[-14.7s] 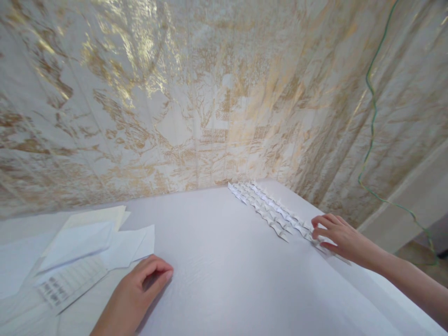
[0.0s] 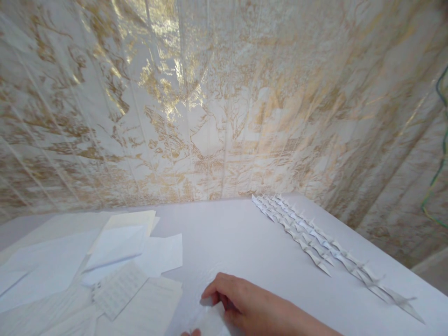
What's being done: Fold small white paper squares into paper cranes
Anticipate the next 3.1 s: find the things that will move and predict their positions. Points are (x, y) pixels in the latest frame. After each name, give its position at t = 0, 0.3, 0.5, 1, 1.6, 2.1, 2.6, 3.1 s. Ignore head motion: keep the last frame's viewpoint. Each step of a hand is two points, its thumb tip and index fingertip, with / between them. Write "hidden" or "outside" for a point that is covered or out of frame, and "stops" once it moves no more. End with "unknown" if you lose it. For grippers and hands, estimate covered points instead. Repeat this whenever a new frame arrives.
small white folded paper square: (212, 321) (206, 325) (209, 313) outside outside outside outside outside
right hand: (235, 312)/(203, 304) (219, 326)/(205, 307) (213, 328)/(213, 298) outside outside outside outside outside

